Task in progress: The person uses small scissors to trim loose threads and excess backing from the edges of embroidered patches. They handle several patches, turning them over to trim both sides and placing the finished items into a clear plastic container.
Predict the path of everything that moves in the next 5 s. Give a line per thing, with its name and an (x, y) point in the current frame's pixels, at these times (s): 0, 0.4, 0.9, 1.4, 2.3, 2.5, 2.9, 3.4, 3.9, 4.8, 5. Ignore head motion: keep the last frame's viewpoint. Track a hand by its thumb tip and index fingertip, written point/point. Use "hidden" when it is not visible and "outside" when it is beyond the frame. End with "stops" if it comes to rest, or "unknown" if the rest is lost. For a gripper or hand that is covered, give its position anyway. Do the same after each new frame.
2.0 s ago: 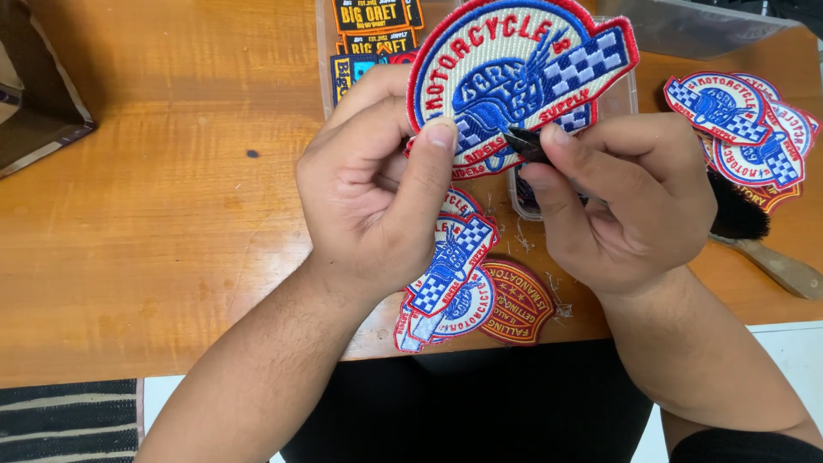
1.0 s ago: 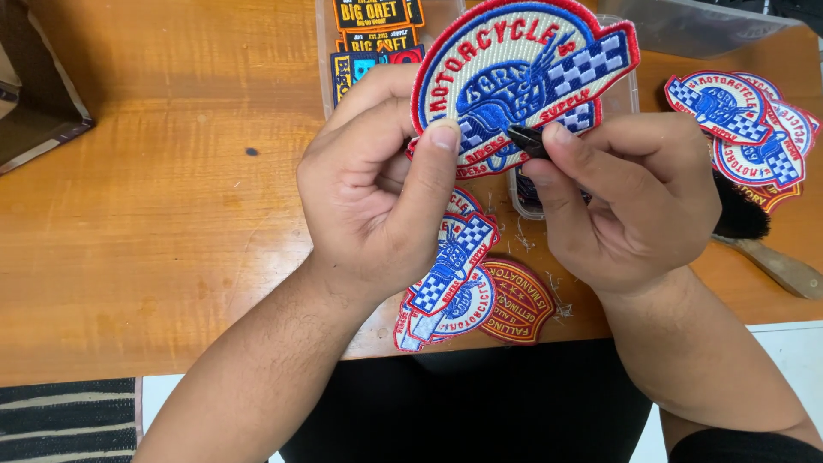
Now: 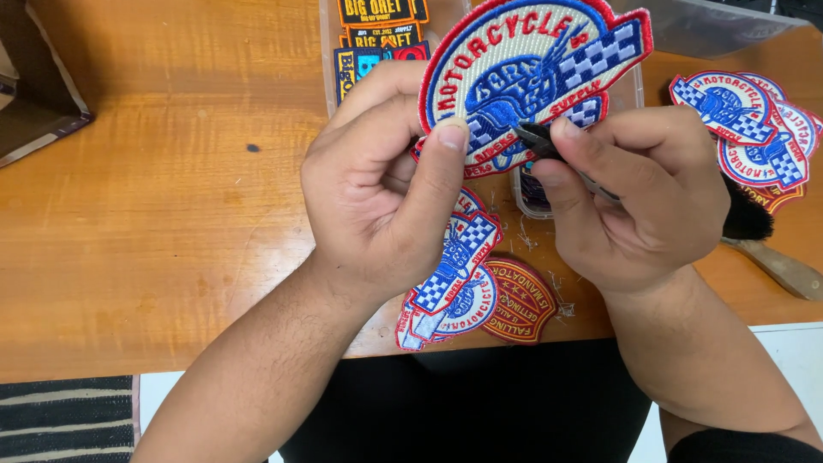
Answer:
small black thread snips: (548, 147) (546, 146) (545, 143) (550, 148) (742, 121) (675, 121) (710, 79) (605, 129) (643, 122) (529, 219) (666, 152)
motorcycle patch with red border: (522, 75) (522, 75) (522, 76) (526, 80) (538, 101) (534, 119) (588, 41) (498, 150) (223, 102) (229, 221) (229, 221)
stack of motorcycle patches: (525, 117) (524, 117) (524, 118) (528, 124) (526, 138) (524, 147) (436, 49) outside (212, 83) (229, 221) (229, 221)
motorcycle patch with red border: (453, 256) (453, 256) (453, 256) (453, 256) (453, 256) (453, 256) (453, 256) (453, 256) (453, 256) (470, 265) (518, 184)
left hand: (450, 121)/(475, 132) (451, 123)/(476, 133) (453, 122)/(471, 142) (456, 126)/(476, 151) (499, 131)/(498, 134) (506, 133)/(504, 140) (380, 99)/(390, 9) (440, 103)/outside (185, 83)/(121, 10) (386, 251)/(372, 199) (516, 231)/(486, 84)
right hand: (549, 160)/(566, 132) (549, 162)/(563, 129) (550, 161)/(564, 130) (551, 162)/(569, 137) (651, 145)/(675, 59) (603, 99)/(612, 109) (653, 62)/(646, 78) (559, 134)/(555, 150) (607, 86)/(569, 72) (494, 234)/(479, 190) (581, 152)/(590, 108)

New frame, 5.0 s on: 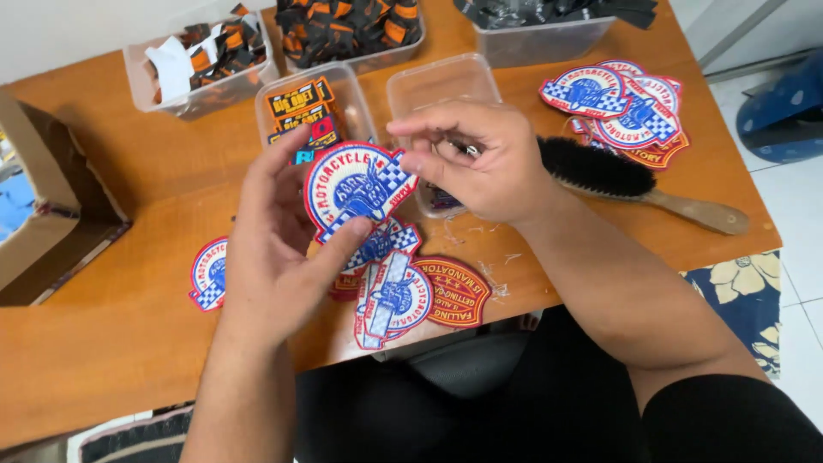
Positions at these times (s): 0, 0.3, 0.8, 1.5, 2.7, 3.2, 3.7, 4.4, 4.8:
small black thread snips: (460, 144) (472, 112) (415, 170) (410, 173) (409, 173) (399, 173) stops
motorcycle patch with red border: (359, 190) (345, 118) (328, 135) (326, 140) (331, 141) stops
left hand: (363, 220)/(309, 136) (351, 152)/(335, 119) (347, 171)/(326, 153) (345, 169)/(321, 153) (352, 173)/(325, 157) stops
right hand: (403, 160)/(395, 131) (426, 125)/(422, 69) (393, 181)/(404, 151) (395, 177)/(394, 151) (390, 178)/(391, 149) (383, 178)/(384, 156) stops

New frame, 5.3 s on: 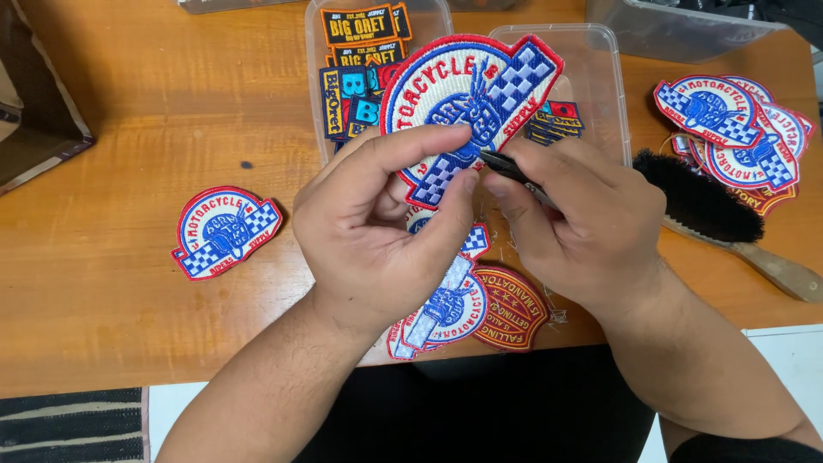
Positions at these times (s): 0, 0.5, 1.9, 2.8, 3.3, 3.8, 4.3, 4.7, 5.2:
small black thread snips: (513, 172) (553, 168) (567, 153) (565, 149) (569, 150) (568, 149) (569, 150) (568, 150) (604, 148)
motorcycle patch with red border: (464, 116) (471, 121) (473, 125) (476, 134) (474, 130) (479, 135) (481, 138) (480, 140) (476, 129)
left hand: (472, 168)/(456, 134) (470, 174)/(412, 96) (475, 180)/(388, 85) (475, 183)/(393, 102) (474, 179)/(391, 91) (478, 185)/(399, 98) (477, 187)/(401, 106) (479, 189)/(400, 106) (473, 181)/(391, 89)
right hand: (495, 170)/(499, 151) (532, 171)/(530, 146) (541, 153)/(550, 127) (544, 149)/(545, 126) (548, 149)/(547, 127) (547, 149)/(553, 127) (547, 147)/(555, 129) (547, 147)/(552, 134) (574, 145)/(575, 121)

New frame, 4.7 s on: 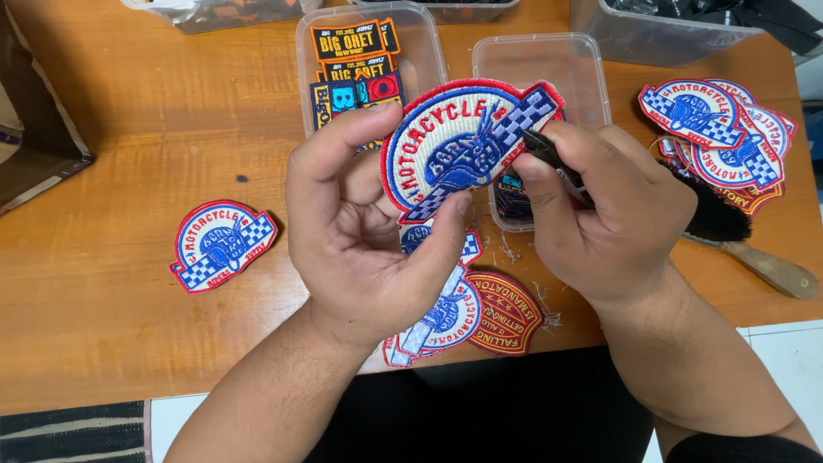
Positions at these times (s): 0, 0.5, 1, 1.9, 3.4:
small black thread snips: (550, 157) (584, 154) (556, 158) (600, 173) (576, 166)
motorcycle patch with red border: (462, 150) (457, 140) (462, 147) (494, 159) (449, 141)
left hand: (463, 198)/(383, 121) (457, 190)/(374, 105) (462, 194)/(382, 113) (470, 197)/(439, 161) (450, 183)/(373, 96)
right hand: (529, 154)/(535, 142) (555, 152)/(556, 128) (534, 160)/(543, 140) (537, 145)/(552, 146) (541, 165)/(590, 117)

